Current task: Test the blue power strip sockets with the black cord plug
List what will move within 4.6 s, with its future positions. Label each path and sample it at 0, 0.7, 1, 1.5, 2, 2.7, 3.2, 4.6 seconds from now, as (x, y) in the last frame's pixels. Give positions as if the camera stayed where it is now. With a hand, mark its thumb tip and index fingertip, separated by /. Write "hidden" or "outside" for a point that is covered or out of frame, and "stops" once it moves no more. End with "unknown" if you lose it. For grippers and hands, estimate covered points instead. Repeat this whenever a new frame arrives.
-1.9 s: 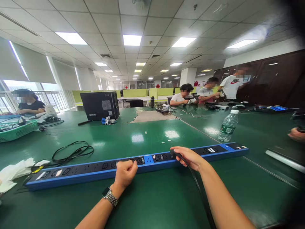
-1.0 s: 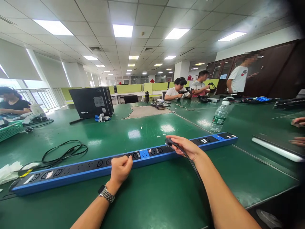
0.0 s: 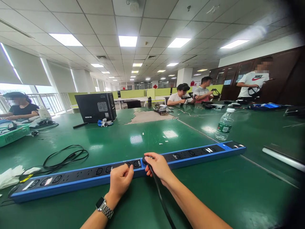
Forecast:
black power cord plug: (145, 160) (146, 160) (146, 159) (172, 153) (169, 154) (170, 155) (170, 154) (106, 164)
left hand: (131, 165)/(126, 178) (136, 167)/(136, 160) (136, 167)/(135, 160) (137, 168)/(136, 160) (136, 168)/(135, 161) (132, 169)/(133, 163) (127, 167)/(129, 162) (112, 159)/(110, 159)
right hand: (144, 156)/(143, 155) (142, 158)/(143, 155) (143, 157)/(143, 153) (172, 150)/(169, 148) (170, 151)/(167, 149) (169, 150)/(167, 151) (169, 151)/(167, 150) (173, 152)/(171, 152)

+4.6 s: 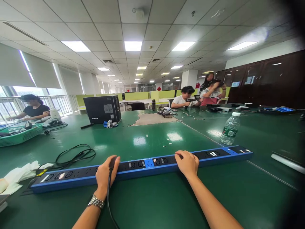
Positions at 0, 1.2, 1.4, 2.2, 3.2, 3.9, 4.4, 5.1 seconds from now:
black power cord plug: (112, 163) (124, 166) (124, 166) (120, 164) (149, 161) (150, 163) (150, 160) (176, 149)
left hand: (118, 158)/(116, 158) (128, 166)/(128, 161) (128, 166)/(128, 161) (127, 160)/(125, 160) (152, 162)/(150, 156) (151, 164)/(152, 155) (149, 163)/(149, 155) (153, 163)/(153, 157)
right hand: (177, 154)/(175, 155) (177, 154)/(175, 155) (177, 154)/(175, 155) (177, 154)/(175, 154) (175, 155)/(173, 155) (175, 154)/(173, 156) (163, 156)/(163, 164) (176, 147)/(175, 156)

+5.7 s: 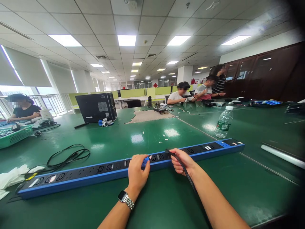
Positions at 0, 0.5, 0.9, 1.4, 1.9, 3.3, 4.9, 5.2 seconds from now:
black power cord plug: (169, 152) (170, 153) (169, 154) (153, 159) (110, 151) (116, 165) (116, 164) (120, 159)
left hand: (147, 161)/(149, 157) (147, 161)/(149, 158) (148, 161)/(150, 158) (153, 166)/(152, 150) (115, 152)/(112, 147) (119, 164)/(122, 156) (119, 163)/(119, 155) (125, 159)/(124, 153)
right hand: (170, 151)/(178, 159) (172, 152)/(173, 161) (171, 151)/(171, 160) (158, 155)/(160, 166) (154, 157)/(158, 168) unknown

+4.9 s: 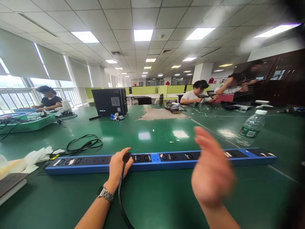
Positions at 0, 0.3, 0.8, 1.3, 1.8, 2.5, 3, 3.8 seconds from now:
black power cord plug: (127, 157) (132, 153) (154, 156) (157, 156) (157, 157) (159, 156) (185, 152) (183, 154)
left hand: (130, 157)/(130, 149) (137, 153)/(135, 148) (157, 156)/(156, 149) (158, 158)/(157, 149) (155, 158)/(157, 150) (156, 157)/(158, 150) (156, 158)/(157, 151) (155, 158)/(158, 153)

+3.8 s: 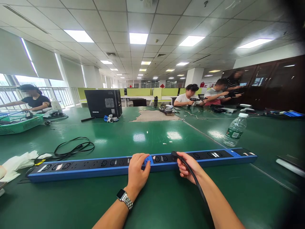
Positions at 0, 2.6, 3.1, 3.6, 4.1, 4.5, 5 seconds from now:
black power cord plug: (175, 155) (120, 162) (121, 162) (120, 161) (120, 161) (120, 161) (127, 159)
left hand: (147, 161)/(150, 156) (123, 161)/(124, 154) (123, 161)/(123, 156) (123, 161)/(124, 156) (123, 161)/(123, 156) (123, 161)/(124, 156) (131, 157)/(129, 152)

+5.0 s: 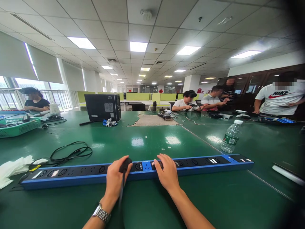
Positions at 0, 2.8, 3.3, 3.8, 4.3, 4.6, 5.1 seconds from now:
black power cord plug: (125, 165) (148, 164) (148, 164) (148, 165) (151, 160) (170, 154) (174, 160)
right hand: (156, 160)/(156, 157) (147, 165)/(145, 174) (148, 163)/(145, 174) (148, 160)/(145, 172) (152, 158)/(148, 166) (172, 153)/(170, 160) (176, 157)/(178, 165)

